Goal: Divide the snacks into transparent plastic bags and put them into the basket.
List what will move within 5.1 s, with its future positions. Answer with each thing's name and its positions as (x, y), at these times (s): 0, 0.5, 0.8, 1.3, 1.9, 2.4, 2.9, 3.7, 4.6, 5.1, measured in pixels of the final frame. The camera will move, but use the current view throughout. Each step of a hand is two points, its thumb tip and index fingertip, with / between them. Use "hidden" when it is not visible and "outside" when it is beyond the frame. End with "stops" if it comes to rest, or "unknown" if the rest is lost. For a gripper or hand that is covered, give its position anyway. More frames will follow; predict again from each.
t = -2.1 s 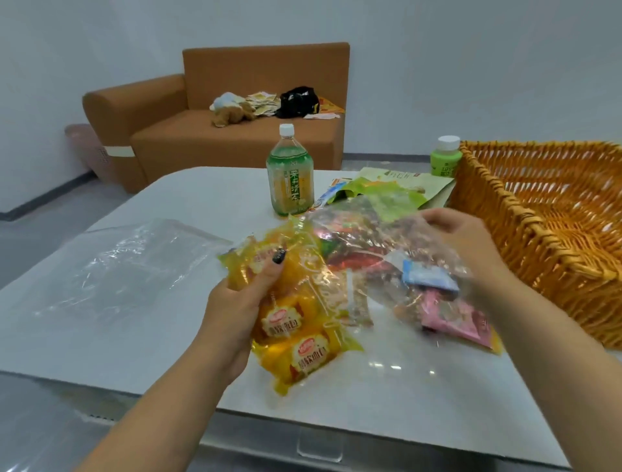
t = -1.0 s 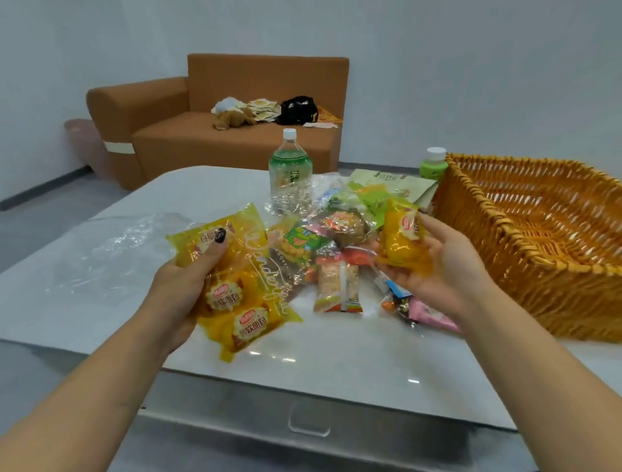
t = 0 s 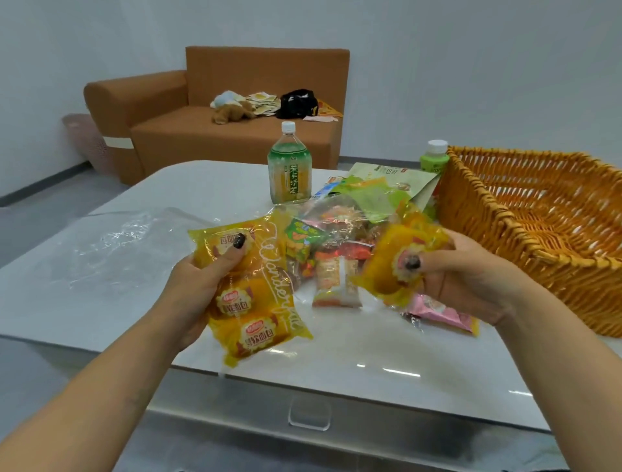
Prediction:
clear plastic bag of yellow bread packets: (282, 277) (282, 286) (271, 270) (303, 311) (294, 286) (209, 215) (166, 212) (200, 235) (272, 291) (272, 286)
yellow bread packet: (403, 258) (388, 281) (435, 272) (383, 296) (319, 311) (234, 216) (205, 211) (240, 246) (303, 315) (303, 305)
yellow bread packet: hidden hidden hidden (279, 223) hidden hidden hidden (364, 257) (408, 220) (377, 253)
left hand: (246, 246)/(247, 246) (243, 251)/(245, 249) (243, 247)/(243, 248) (268, 281)/(269, 269) (248, 256)/(252, 247) (153, 216)/(177, 208) (118, 204)/(124, 202) (138, 217)/(155, 209) (218, 263)/(232, 255) (218, 257)/(228, 250)
right hand: (410, 268)/(376, 236) (384, 278)/(355, 272) (469, 275)/(399, 262) (387, 300)/(361, 278) (311, 321)/(314, 310) (343, 243)/(340, 228) (256, 225)/(276, 213) (366, 226)/(371, 245) (415, 210)/(407, 200) (388, 236)/(380, 225)

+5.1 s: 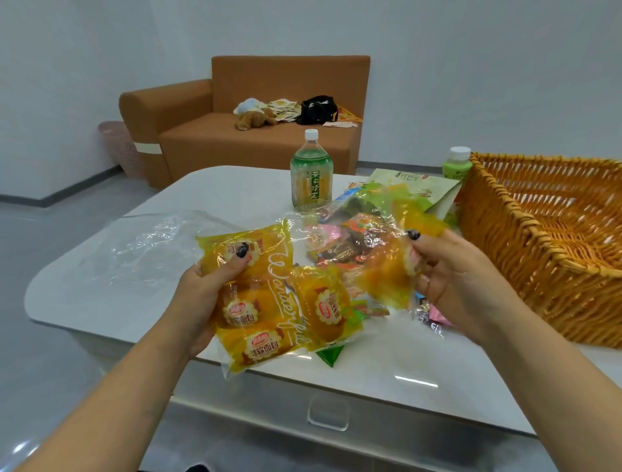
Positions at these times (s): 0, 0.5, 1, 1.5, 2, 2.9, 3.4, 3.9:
clear plastic bag of yellow bread packets: (296, 287) (310, 305) (311, 301) (326, 313) (334, 308) (341, 270) (346, 283) (372, 267)
yellow bread packet: (326, 307) (337, 332) (330, 323) (358, 345) (372, 341) (372, 284) (356, 279) (344, 246)
yellow bread packet: (400, 258) (371, 286) (374, 290) (378, 285) (378, 270) (354, 223) (387, 217) (408, 214)
left hand: (248, 258)/(255, 252) (275, 269)/(271, 264) (264, 265)/(269, 263) (276, 273)/(281, 271) (292, 267)/(291, 270) (289, 247)/(309, 251) unknown
right hand: (410, 242)/(403, 231) (376, 267)/(360, 266) (373, 272)/(351, 249) (368, 294)/(348, 274) (383, 255)/(376, 249) (455, 216)/(440, 198) (370, 252)/(375, 212) (390, 235)/(404, 222)

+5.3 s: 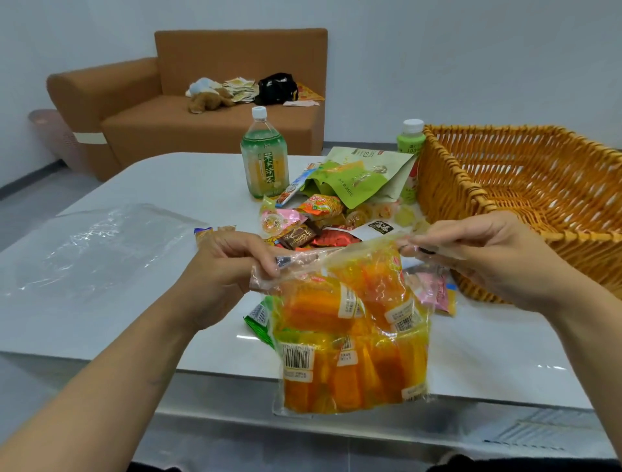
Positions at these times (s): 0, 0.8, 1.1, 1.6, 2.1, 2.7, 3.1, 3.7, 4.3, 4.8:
clear plastic bag of yellow bread packets: (350, 331) (347, 349) (346, 359) (343, 312) (354, 303) (357, 325) (480, 128) (562, 162) (509, 193) (493, 193)
yellow bread packet: (316, 304) (322, 319) (330, 324) (314, 292) (328, 283) (330, 297) hidden hidden hidden hidden
yellow bread packet: (384, 287) (382, 305) (388, 319) (385, 286) (399, 285) (403, 309) hidden hidden hidden hidden
left hand: (272, 281)/(277, 278) (292, 248)/(291, 275) (321, 285)/(287, 268) (297, 252)/(289, 219) (306, 248)/(313, 235) (309, 261)/(315, 239) (298, 239)/(309, 224) (303, 242)/(322, 240) (289, 237)/(316, 249) (288, 238)/(315, 249)
right hand: (434, 254)/(410, 243) (424, 264)/(417, 284) (372, 288)/(420, 290) (416, 258)/(406, 241) (437, 274)/(425, 227) (368, 302)/(352, 281) (499, 113)/(488, 87) (572, 138)/(593, 141) (492, 190)/(510, 189) (462, 187)/(475, 186)

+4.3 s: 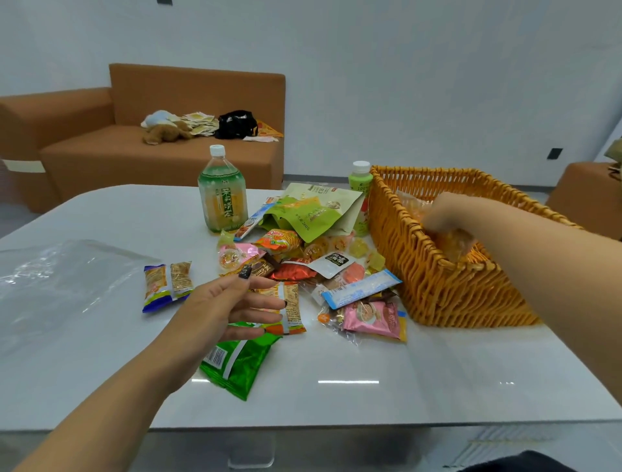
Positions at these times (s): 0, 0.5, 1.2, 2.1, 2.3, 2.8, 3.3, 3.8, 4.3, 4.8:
clear plastic bag of yellow bread packets: (442, 229) (430, 228) (426, 229) stops
clear plastic bag with white lettering: (58, 287) (58, 287) (58, 287) (58, 287) (58, 287) outside (244, 243) (298, 272) (251, 292) (260, 335)
left hand: (245, 274)/(272, 285) (244, 275)/(271, 286) (249, 276)/(276, 288) (98, 315)/(69, 280) (80, 328)/(55, 292) (25, 308)/(46, 290) (157, 309)/(196, 275) (223, 307)/(196, 292) (184, 298)/(182, 288) (193, 294)/(189, 297)
right hand: (429, 225)/(443, 224) (404, 223)/(416, 221) (411, 205)/(408, 235) (278, 340)/(273, 336) (271, 340)/(265, 335) (260, 345)/(255, 338) (294, 278)/(296, 261) (335, 292)/(330, 249) (376, 253)/(354, 240) (299, 317)/(291, 309)

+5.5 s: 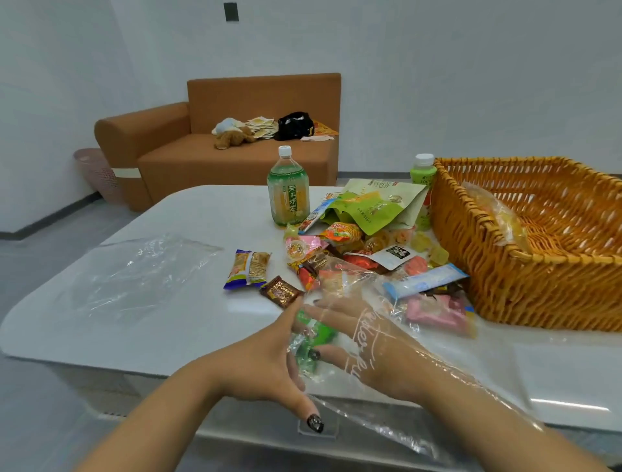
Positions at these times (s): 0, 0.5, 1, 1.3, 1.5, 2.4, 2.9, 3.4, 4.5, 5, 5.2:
clear plastic bag with white lettering: (394, 355) (411, 382) (355, 315) (331, 306) (322, 307) (265, 232) (272, 232) (282, 229) (393, 308) (370, 310) (357, 305)
orange snack packet: (338, 289) (338, 289) (338, 289) (338, 289) (338, 289) (338, 289) (338, 292) (366, 271) (326, 325) (304, 327) (289, 331)
left hand: (321, 417)/(323, 293) (326, 427)/(334, 336) (294, 361)/(283, 303) (276, 351)/(264, 300) (274, 355)/(262, 305) (251, 288)/(230, 274) (255, 293)/(232, 277) (262, 292)/(235, 270) (331, 371)/(322, 302) (311, 326)/(304, 299) (305, 325)/(298, 294)
right hand: (312, 347)/(298, 307) (317, 383)/(305, 382) (360, 300)/(351, 291) (349, 291)/(345, 258) (333, 344)/(326, 276) (321, 313)/(331, 278) (359, 319)/(338, 279) (362, 288)/(364, 271) (347, 331)/(338, 315) unknown

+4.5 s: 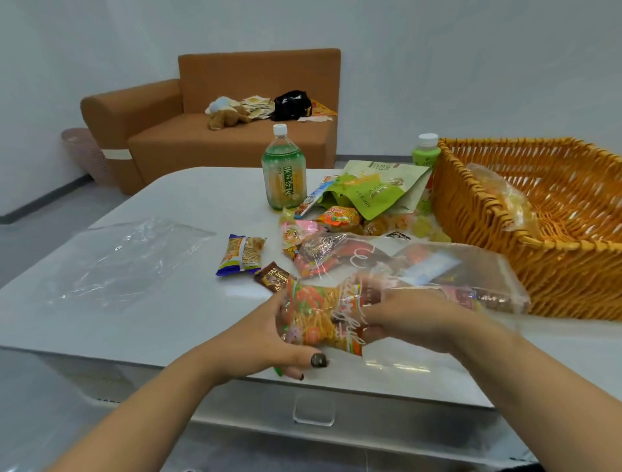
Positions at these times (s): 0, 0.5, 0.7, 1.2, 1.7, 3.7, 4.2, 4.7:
clear plastic bag with white lettering: (394, 297) (367, 299) (353, 294) (260, 238) (191, 184) (387, 338) (316, 300) (266, 273)
orange snack packet: (323, 315) (298, 318) (282, 323) (193, 274) (148, 241) (318, 373) (262, 339) (223, 315)
blue-edged snack packet: (242, 254) (242, 254) (242, 254) (242, 254) (233, 271) (329, 300) (262, 278) (212, 261)
left hand: (327, 364)/(319, 291) (306, 316)/(299, 287) (300, 316)/(293, 282) (217, 252)/(204, 252) (149, 219)/(142, 235) (302, 289)/(327, 289) unknown

